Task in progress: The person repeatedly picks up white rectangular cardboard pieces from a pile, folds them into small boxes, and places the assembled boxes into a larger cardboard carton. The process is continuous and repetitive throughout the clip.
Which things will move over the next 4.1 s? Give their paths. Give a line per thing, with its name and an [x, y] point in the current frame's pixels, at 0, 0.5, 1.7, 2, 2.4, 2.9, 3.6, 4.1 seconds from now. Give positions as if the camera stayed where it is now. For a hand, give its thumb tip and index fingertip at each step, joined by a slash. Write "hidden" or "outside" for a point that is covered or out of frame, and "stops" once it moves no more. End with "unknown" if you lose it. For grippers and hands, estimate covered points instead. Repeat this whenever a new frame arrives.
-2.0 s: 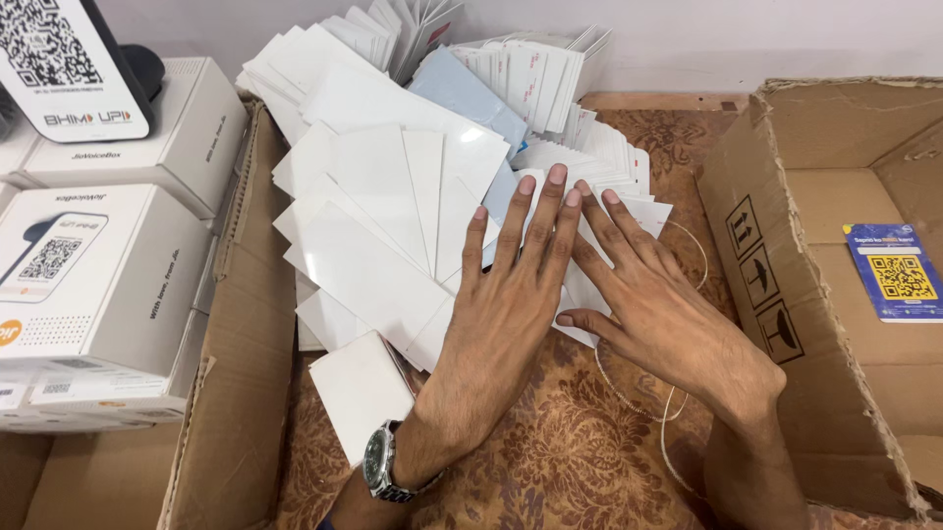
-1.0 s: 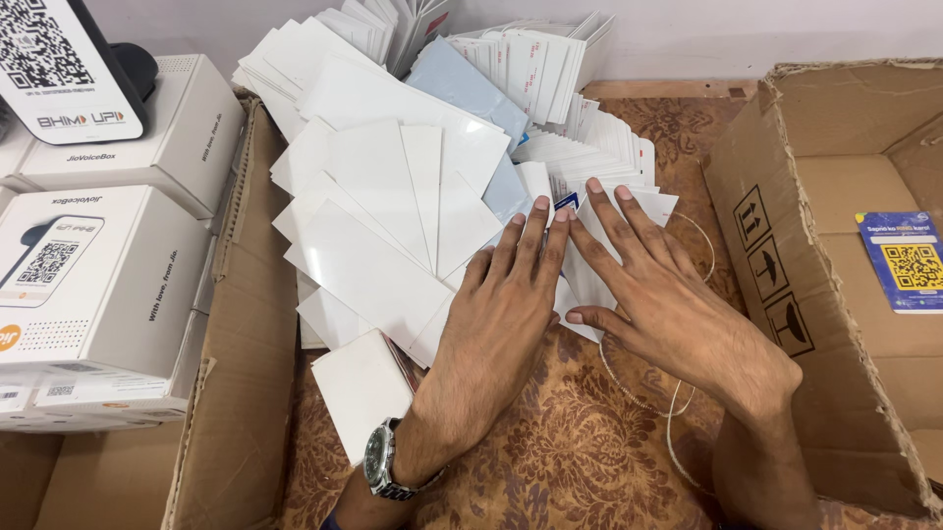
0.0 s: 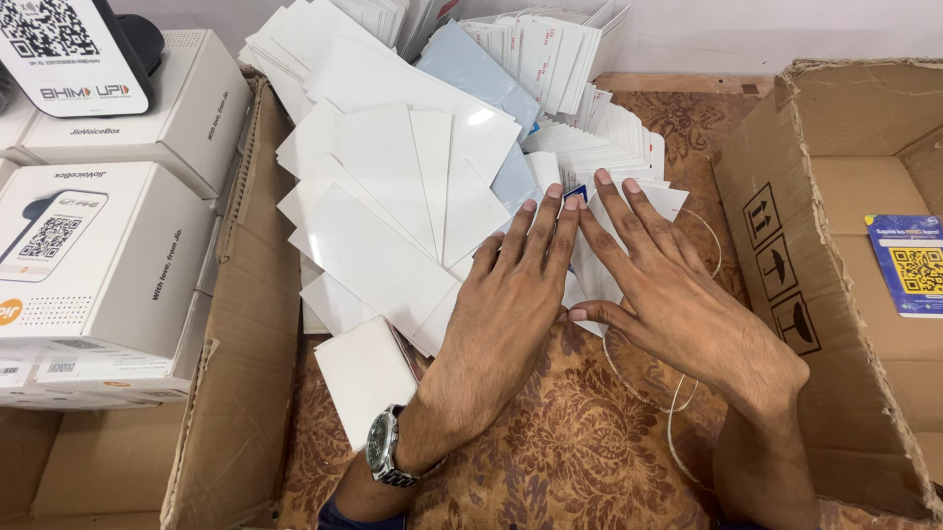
folded white QR display stand: [617, 259] [617, 259] [601, 295] [667, 312] [699, 306] [634, 378] stops
small red and white box: [367, 378] [367, 378] [367, 378] [367, 378] [367, 378] [367, 378] [413, 448] [601, 416]
left hand: [573, 303]/[567, 203] [550, 300]/[565, 207] [498, 251]/[463, 172] [449, 259]/[414, 213] [420, 273]/[385, 223] [253, 357]/[183, 344] [415, 521]/[347, 462] [566, 520]/[537, 411]
right hand: [583, 318]/[583, 212] [583, 319]/[586, 212] [571, 312]/[615, 178] [658, 325]/[720, 206] [714, 286]/[774, 208] [441, 469]/[431, 384] [441, 514]/[431, 404] [602, 489]/[632, 375]

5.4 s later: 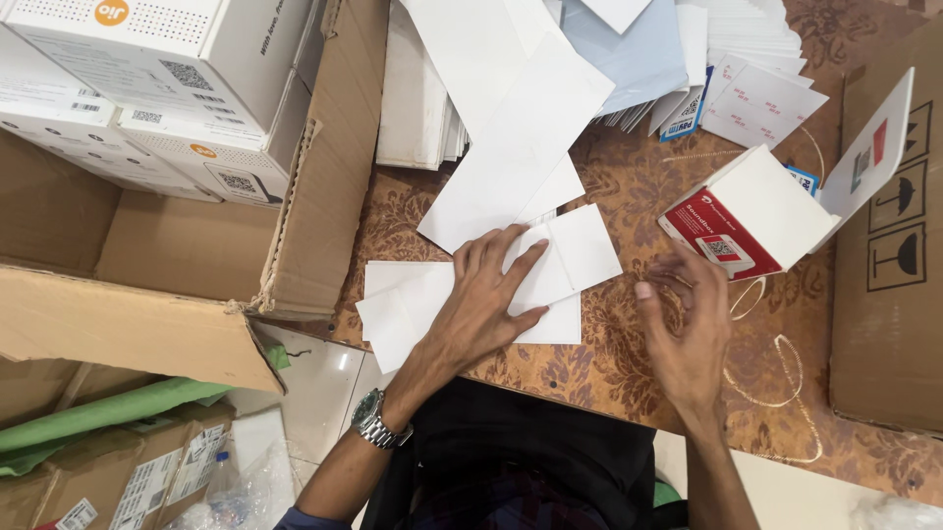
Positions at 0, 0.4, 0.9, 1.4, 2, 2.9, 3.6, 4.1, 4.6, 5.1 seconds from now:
stack of white rectangular cards: [548, 261] [649, 203] [760, 197] [761, 182] [779, 185] [771, 182] [764, 194] [744, 259] [753, 274] [695, 258]
white rectangular card: [508, 155] [508, 155] [508, 155] [508, 155] [508, 155] [528, 139] [583, 213] [651, 281] [655, 253] hidden
left hand: [548, 317]/[541, 245] [633, 290]/[606, 167] [686, 208]/[706, 139] [666, 210]/[674, 193] [615, 173]/[667, 135] [526, 174]/[478, 134] [573, 177]/[591, 177] [629, 203]/[666, 160] [624, 211]/[645, 183] [621, 220]/[641, 153]
right hand: [647, 284]/[672, 247] [644, 279]/[633, 263] [704, 221]/[732, 195] [681, 227]/[735, 201] [714, 227]/[755, 203] [717, 230]/[755, 203] [739, 253]/[768, 231] [760, 311]/[789, 287] [765, 323]/[788, 301] [726, 321]/[733, 273]

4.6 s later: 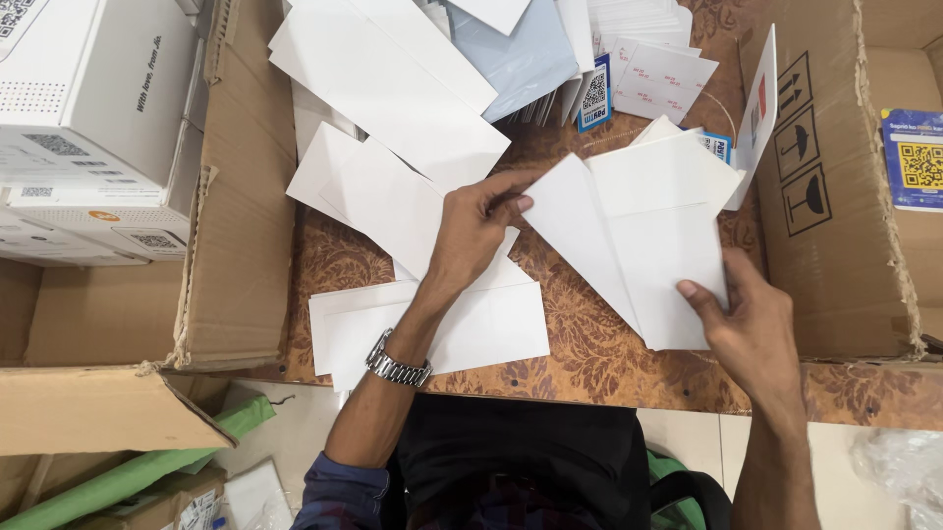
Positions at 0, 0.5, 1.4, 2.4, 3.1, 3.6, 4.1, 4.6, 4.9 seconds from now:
stack of white rectangular cards: [660, 238] [605, 235] [681, 195] [621, 201] [598, 258] [611, 275] [600, 258] [563, 257] [419, 268]
left hand: [528, 204]/[542, 174] [528, 213]/[531, 147] [593, 240]/[595, 174] [559, 211]/[540, 148] [545, 200]/[542, 169] [553, 214]/[553, 172] [532, 229]/[543, 174] [487, 202]/[490, 172] [263, 269]/[228, 225]
right hand: [682, 282]/[699, 257] [647, 288]/[643, 241] [642, 242]/[658, 216] [650, 270]/[686, 209] [646, 302]/[643, 250] [656, 315]/[665, 267] [656, 307]/[649, 263] [629, 317]/[622, 253] [527, 300]/[504, 254]

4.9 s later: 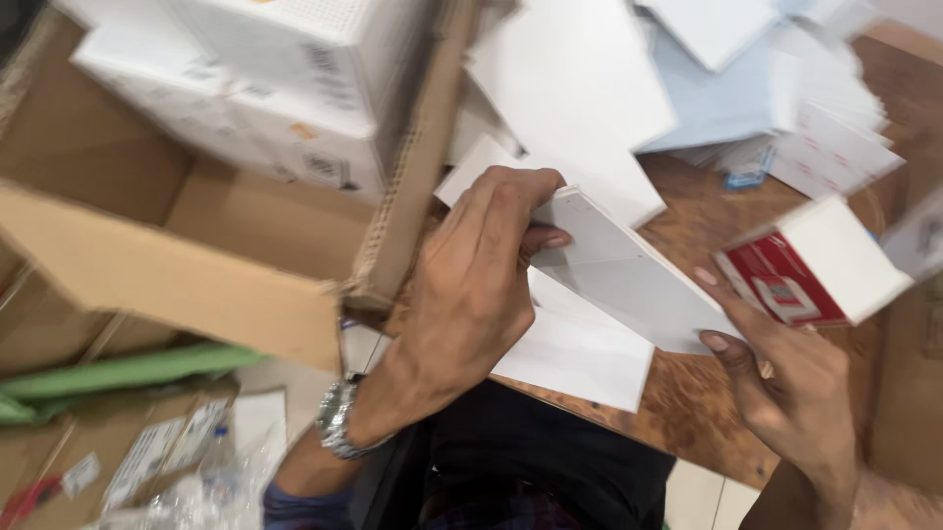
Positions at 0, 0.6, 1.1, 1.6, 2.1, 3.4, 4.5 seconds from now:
stack of white rectangular cards: [634, 272] [251, 131] [242, 179] [268, 225] [293, 244] [276, 246] [276, 246]
stack of white rectangular cards: [567, 346] [567, 346] [567, 346] [567, 346] [567, 346] [567, 346] [559, 368]
left hand: [530, 226]/[548, 178] outside/[3, 74] [125, 101]/[116, 99] [164, 153]/[193, 145] [174, 227]/[210, 204] [105, 157]/[117, 154] [485, 318]/[465, 280]
right hand: [708, 338]/[711, 287] [322, 142]/[294, 75] [367, 197]/[344, 189] [367, 209]/[369, 212] [398, 226]/[396, 221] [541, 282]/[526, 243] [567, 431]/[604, 347]

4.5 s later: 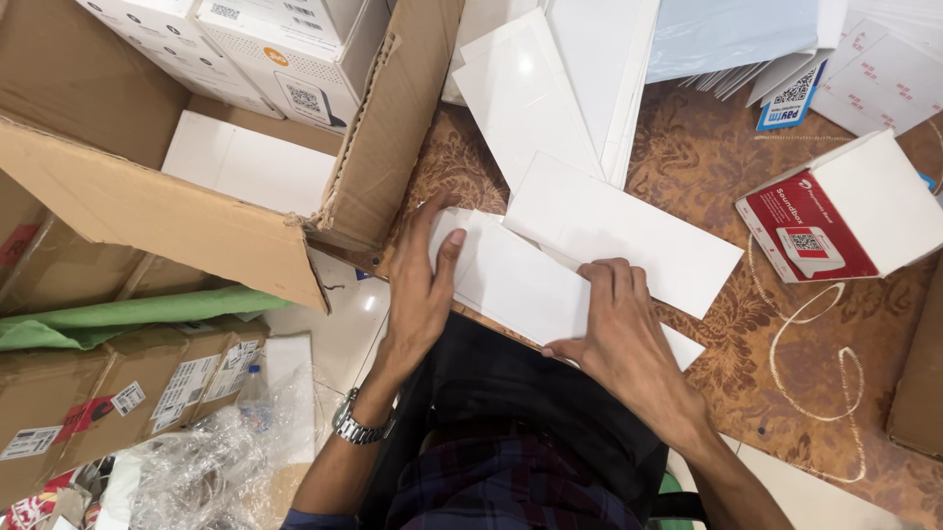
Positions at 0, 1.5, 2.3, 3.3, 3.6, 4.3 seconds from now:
stack of white rectangular cards: [542, 290] [772, 228] outside [864, 142] [858, 102] [880, 112]
left hand: [457, 228]/[442, 192] [661, 197]/[699, 113] [706, 140]/[729, 72] [738, 157]/[761, 120] [748, 154]/[760, 117] [749, 152]/[757, 124]
right hand: [545, 351]/[588, 268] [791, 253]/[808, 245] outside [776, 179]/[826, 154] [806, 174]/[842, 161] [819, 183]/[831, 169]

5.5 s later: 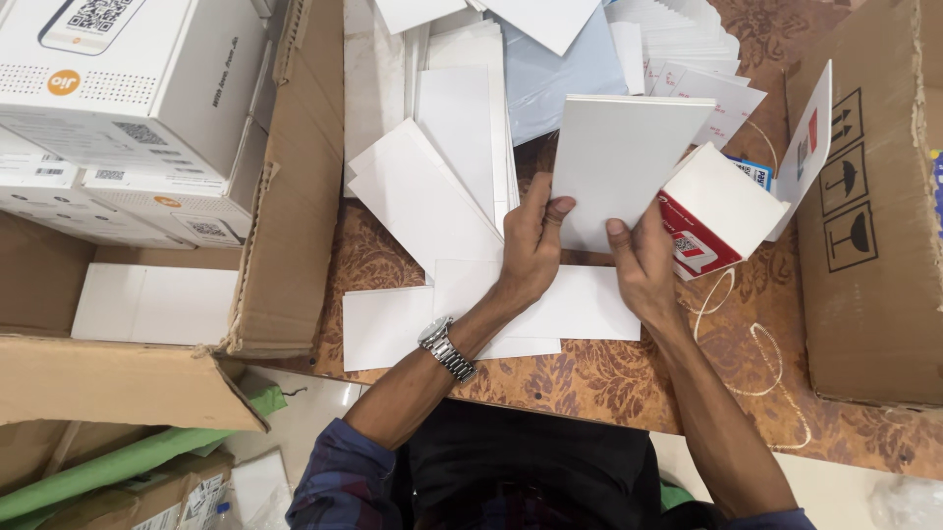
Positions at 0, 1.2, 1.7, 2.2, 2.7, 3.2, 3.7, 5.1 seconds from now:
stack of white rectangular cards: [622, 169] outside [81, 303] [104, 317] [116, 315] [113, 313] [104, 320] [93, 334]
white rectangular card: [557, 300] [557, 300] [557, 300] [557, 300] [557, 300] [557, 300] [557, 300] [529, 253]
white rectangular card: [424, 197] hidden hidden hidden hidden hidden hidden [400, 252]
left hand: [567, 198]/[574, 187] outside outside outside/[22, 290] outside/[33, 290] outside/[19, 293] outside/[42, 274] [390, 251]/[341, 240]
right hand: [616, 220]/[624, 186] outside [76, 278]/[89, 258] [153, 291]/[175, 271] [175, 276]/[169, 258] [198, 270]/[174, 255] [177, 296]/[183, 259] [545, 279]/[548, 259]

